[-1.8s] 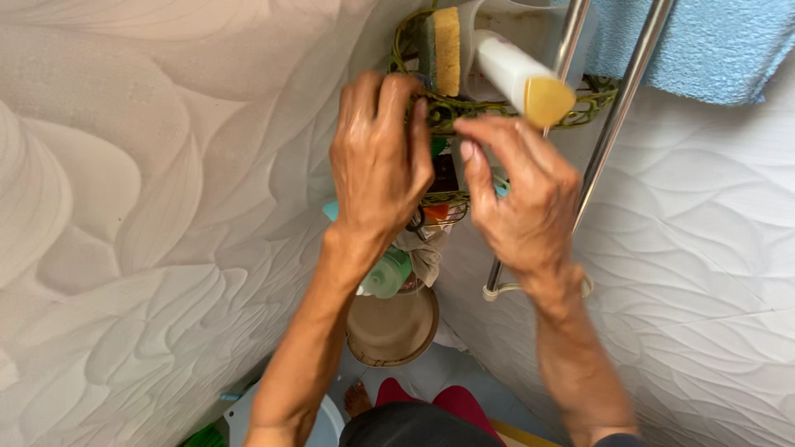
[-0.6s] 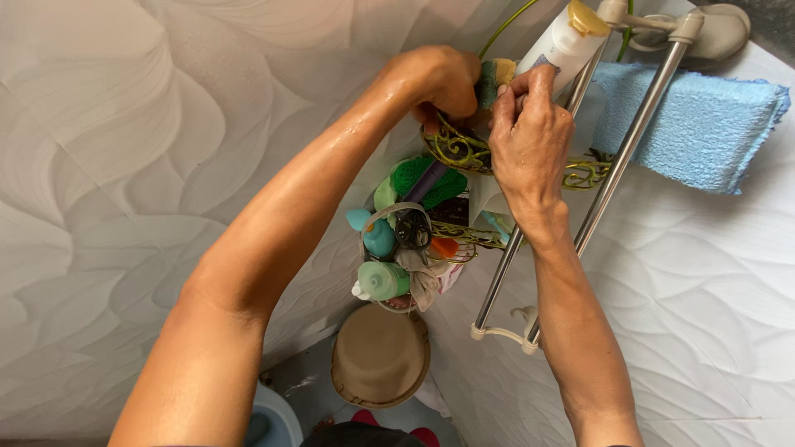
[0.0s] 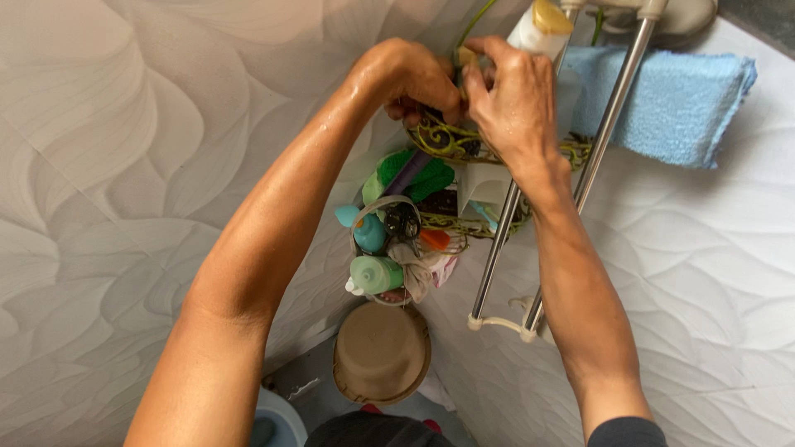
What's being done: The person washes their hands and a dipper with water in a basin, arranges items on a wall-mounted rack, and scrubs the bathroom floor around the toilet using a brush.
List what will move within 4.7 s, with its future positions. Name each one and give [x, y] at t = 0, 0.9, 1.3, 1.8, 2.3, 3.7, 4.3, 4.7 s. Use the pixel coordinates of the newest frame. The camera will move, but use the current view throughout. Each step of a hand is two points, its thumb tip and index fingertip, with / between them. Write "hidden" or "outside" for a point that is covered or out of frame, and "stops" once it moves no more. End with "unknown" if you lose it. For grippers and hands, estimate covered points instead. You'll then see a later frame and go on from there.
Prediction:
yellow and green sponge: [467, 62] [482, 55] [479, 54] [484, 50] [475, 47] [468, 65] [484, 104] [435, 189]
purple scrub brush: [410, 171] [420, 173] [405, 172] [416, 167] [410, 172] [373, 187] stops
left hand: [450, 120]/[441, 116] [450, 114]/[464, 110] [447, 109]/[437, 107] [461, 90]/[462, 97] [452, 146]/[444, 112] [459, 157]/[431, 82] [435, 176]/[433, 145] [418, 199]/[414, 198]
right hand: [467, 68]/[479, 37] [516, 47]/[498, 17] [466, 107]/[470, 54] [502, 83]/[474, 50] [506, 110]/[466, 65] [462, 110]/[489, 109] [489, 139]/[520, 148] [428, 212]/[443, 209]

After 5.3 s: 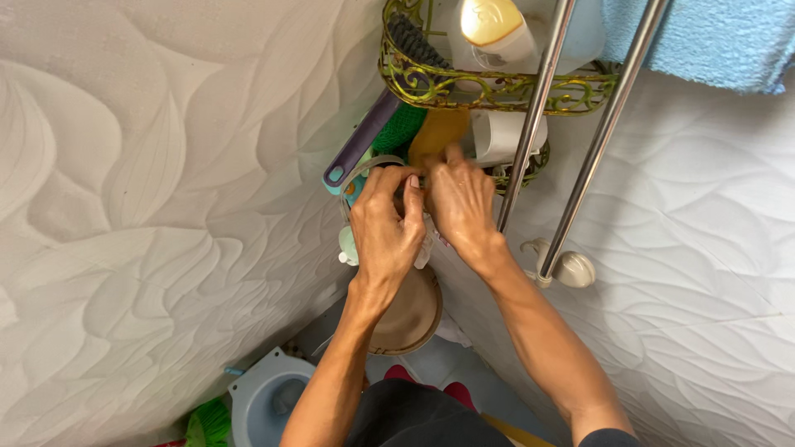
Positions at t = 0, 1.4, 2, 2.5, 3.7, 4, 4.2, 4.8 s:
yellow and green sponge: [439, 137] [464, 156] [464, 156] [464, 156] [464, 156] [464, 156] [464, 156] hidden
purple scrub brush: [375, 120] [433, 107] [445, 57] [452, 46] outside [614, 431] [371, 394] outside
left hand: [413, 179]/[416, 173] [437, 135]/[428, 118] [459, 106]/[456, 93] [450, 112]/[446, 100] [487, 143]/[451, 74] [469, 288]/[423, 252] [356, 363]/[346, 354] outside
right hand: [430, 177]/[434, 170] [472, 68]/[494, 54] [488, 51]/[465, 6] [471, 21]/outside [640, 33]/outside [517, 378]/[665, 341] [388, 437]/[408, 375] outside

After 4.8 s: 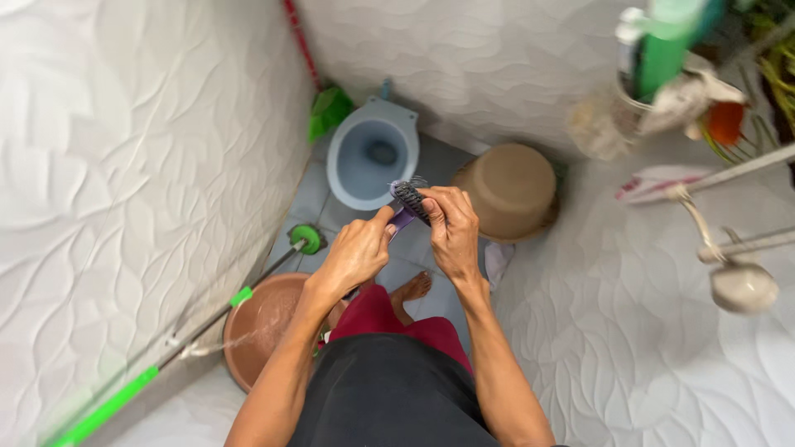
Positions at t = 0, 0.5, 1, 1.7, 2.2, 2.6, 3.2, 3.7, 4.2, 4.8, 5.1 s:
purple scrub brush: [402, 211] [269, 240] [271, 198] [242, 232] [229, 252] [220, 273] [230, 335] [263, 328] [253, 330] [235, 310] [202, 297]
green plastic dipper: hidden [288, 314] [288, 314] [288, 314] [288, 314] [288, 314] [272, 261] [240, 250] [239, 219] [208, 267] [210, 270]
left hand: [393, 226]/[389, 218] [261, 245]/[262, 242] [226, 235]/[226, 229] [237, 242]/[233, 239] [229, 271]/[220, 276] [216, 270]/[222, 269] [237, 332]/[232, 336] [258, 329]/[255, 333] [250, 329]/[241, 337] [233, 308]/[236, 314] [198, 295]/[203, 294]
right hand: [426, 197]/[422, 188] [272, 249]/[273, 256] [267, 210]/[274, 203] [247, 229]/[247, 228] [234, 249]/[233, 253] [227, 264]/[234, 270] [249, 257]/[243, 259] [252, 254]/[256, 253] [235, 252]/[235, 254] [239, 270]/[230, 277] [239, 267]/[235, 271]

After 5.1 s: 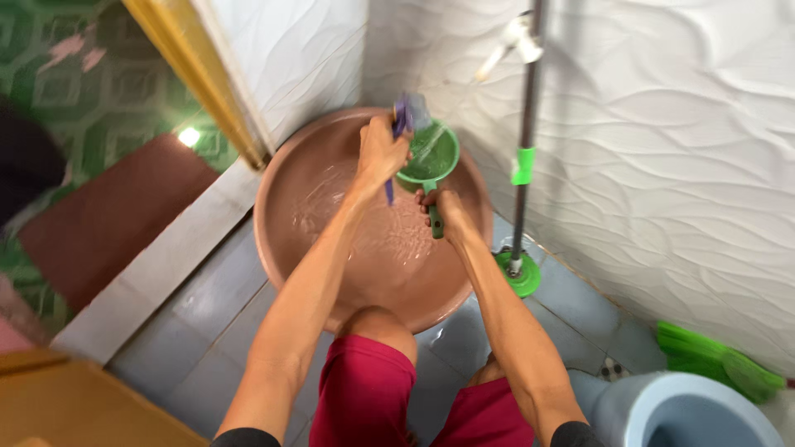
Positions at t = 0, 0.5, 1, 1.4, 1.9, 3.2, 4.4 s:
purple scrub brush: [400, 134] [486, 86] [494, 91] [534, 207] [691, 322] [641, 431] outside
green plastic dipper: [427, 154] [441, 168] [483, 182] [560, 293] outside outside outside
left hand: [406, 128]/[404, 136] [512, 82]/[493, 83] [502, 97]/[488, 89] [567, 203]/[541, 181] [721, 310]/[702, 318] outside outside
right hand: [426, 200]/[421, 192] [435, 216]/[430, 210] [465, 225]/[462, 207] [540, 335]/[528, 319] outside outside outside

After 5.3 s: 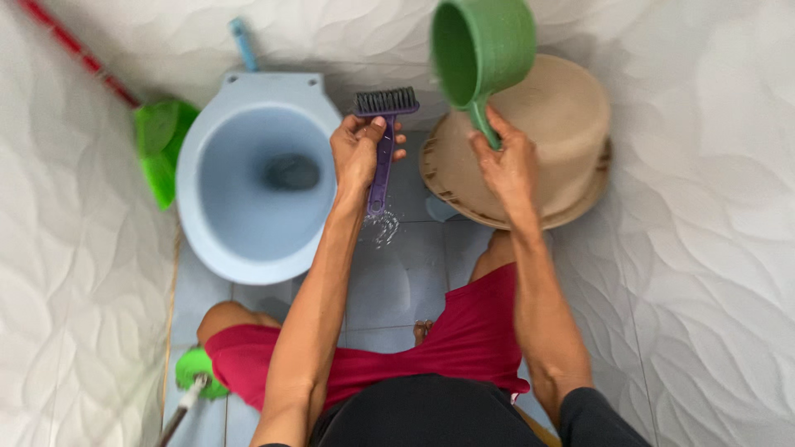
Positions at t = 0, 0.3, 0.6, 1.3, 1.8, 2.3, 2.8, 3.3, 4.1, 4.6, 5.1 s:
purple scrub brush: [384, 134] [471, 136] [498, 137] [443, 155] [381, 187] [371, 206] [377, 193] [367, 167] [375, 209] [380, 188] [384, 167]
green plastic dipper: [482, 52] [572, 58] [550, 68] [537, 95] stops
left hand: [381, 118]/[383, 117] [470, 122]/[470, 123] [502, 120]/[502, 123] [434, 139]/[432, 142] [336, 175]/[322, 163] [342, 194]/[319, 184] [340, 167]/[328, 135] [334, 157]/[326, 155] [333, 153]/[326, 152] [336, 153]/[329, 150] [338, 154]/[331, 146]
right hand: [475, 132]/[476, 104] [569, 144]/[578, 101] [561, 144]/[568, 123] [446, 181]/[448, 170] [387, 197]/[388, 197] [371, 211]/[372, 195] [363, 205]/[365, 195] [363, 196]/[370, 177] [374, 221]/[382, 204] [356, 197]/[365, 178] [306, 155]/[304, 130]

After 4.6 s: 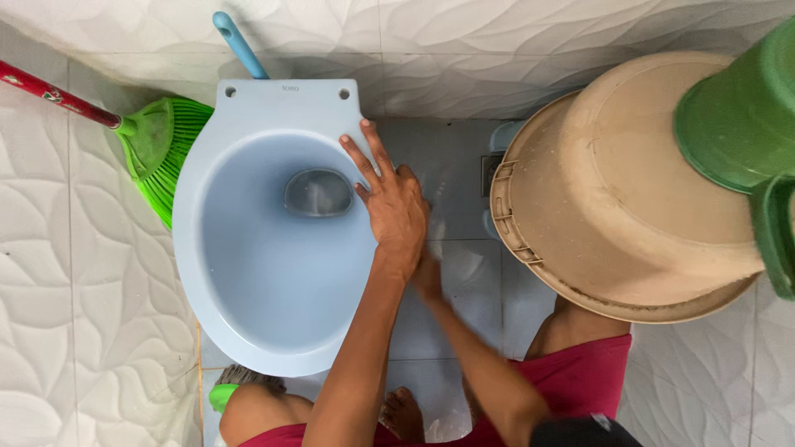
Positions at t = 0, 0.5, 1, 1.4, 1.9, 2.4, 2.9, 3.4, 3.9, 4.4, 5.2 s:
purple scrub brush: [447, 203] [455, 175] [464, 143] [452, 194] [436, 258] [444, 232] [478, 164] [444, 176] [417, 260] [447, 291] [429, 211]
left hand: [405, 189]/[396, 184] [408, 189]/[398, 176] [406, 187]/[394, 182] [411, 192]/[397, 177] [405, 190]/[393, 184] [400, 192]/[390, 186] [403, 190]/[393, 185] [403, 191]/[394, 190] [403, 195]/[398, 185] [437, 308]/[441, 279] [412, 318]/[407, 280]
right hand: [417, 219]/[430, 194] [360, 182]/[356, 145] [442, 161]/[460, 143] [375, 196]/[379, 180] [419, 235]/[430, 221] [430, 239]/[443, 224] [433, 188]/[447, 173] [438, 193]/[452, 177] [425, 265]/[439, 246] [428, 296]/[443, 273] [410, 237]/[420, 211]

